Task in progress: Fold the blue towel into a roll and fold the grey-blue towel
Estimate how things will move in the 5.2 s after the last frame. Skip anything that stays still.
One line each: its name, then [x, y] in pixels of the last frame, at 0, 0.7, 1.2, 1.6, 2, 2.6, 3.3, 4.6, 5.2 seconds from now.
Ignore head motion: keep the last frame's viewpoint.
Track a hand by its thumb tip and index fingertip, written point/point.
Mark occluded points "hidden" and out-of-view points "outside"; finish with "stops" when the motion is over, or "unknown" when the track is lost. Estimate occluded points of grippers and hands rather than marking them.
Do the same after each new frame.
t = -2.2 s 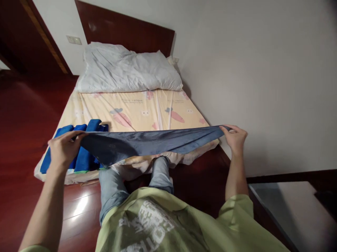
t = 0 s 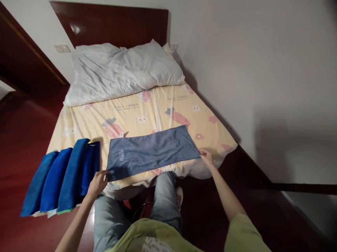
left hand: [108, 176]/[112, 173] [115, 140]/[115, 140] [112, 131]/[111, 132] [146, 146]/[143, 139] [139, 138]/[134, 132] [122, 152]/[117, 145] [138, 161]/[133, 153] unknown
right hand: [199, 152]/[198, 151] [183, 127]/[184, 127] [183, 122]/[183, 123] [161, 140]/[162, 135] [171, 132]/[174, 127] [183, 143]/[185, 138] [173, 150]/[177, 144] [167, 198]/[160, 192] [155, 172]/[155, 170]

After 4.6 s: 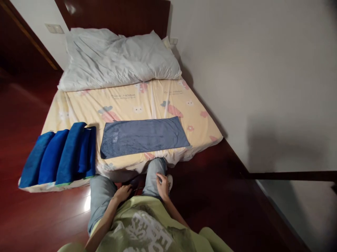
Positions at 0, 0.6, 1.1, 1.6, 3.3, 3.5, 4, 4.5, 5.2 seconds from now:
grey-blue towel: [144, 137] [144, 137] [145, 135] [144, 138] [146, 134] [143, 134] [134, 114] [120, 125] [129, 164]
right hand: [157, 176]/[151, 172] [149, 155]/[148, 154] [150, 151]/[149, 151] [150, 151]/[147, 151] [160, 146]/[160, 149] [169, 138]/[168, 139] [173, 98]/[175, 97] [160, 105]/[165, 101] [162, 137]/[166, 132]

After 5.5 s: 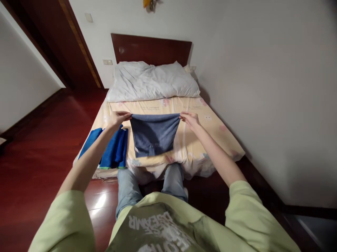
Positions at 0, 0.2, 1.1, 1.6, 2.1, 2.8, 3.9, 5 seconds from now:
grey-blue towel: [154, 134] [155, 109] [152, 146] stops
left hand: [133, 112]/[130, 113] [126, 101]/[123, 98] [136, 160]/[133, 162] [134, 159]/[133, 155] [146, 142]/[143, 137] [147, 133]/[144, 129] [135, 165]/[140, 159] [133, 165]/[139, 160]
right hand: [178, 109]/[181, 110] [184, 105]/[186, 104] [172, 158]/[172, 160] [172, 155]/[171, 152] [156, 142]/[157, 137] [159, 134]/[162, 130] [172, 160]/[166, 155] [175, 161]/[168, 156]

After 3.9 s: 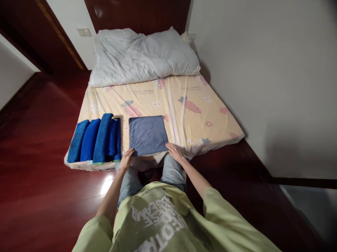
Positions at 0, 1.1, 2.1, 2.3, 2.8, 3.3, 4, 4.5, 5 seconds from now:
left hand: [131, 157]/[136, 151] [129, 157]/[135, 152] [130, 150]/[131, 152] [130, 151]/[131, 153] [130, 152]/[131, 153] [130, 152]/[131, 153] [131, 152]/[131, 153] [132, 152]/[132, 152] [137, 156]/[139, 151]
right hand: [169, 150]/[164, 145] [172, 150]/[166, 146] [169, 143]/[172, 148] [169, 142]/[172, 147] [169, 143]/[171, 147] [169, 143]/[170, 147] [168, 144]/[168, 147] [168, 143]/[167, 142] [167, 150]/[163, 145]

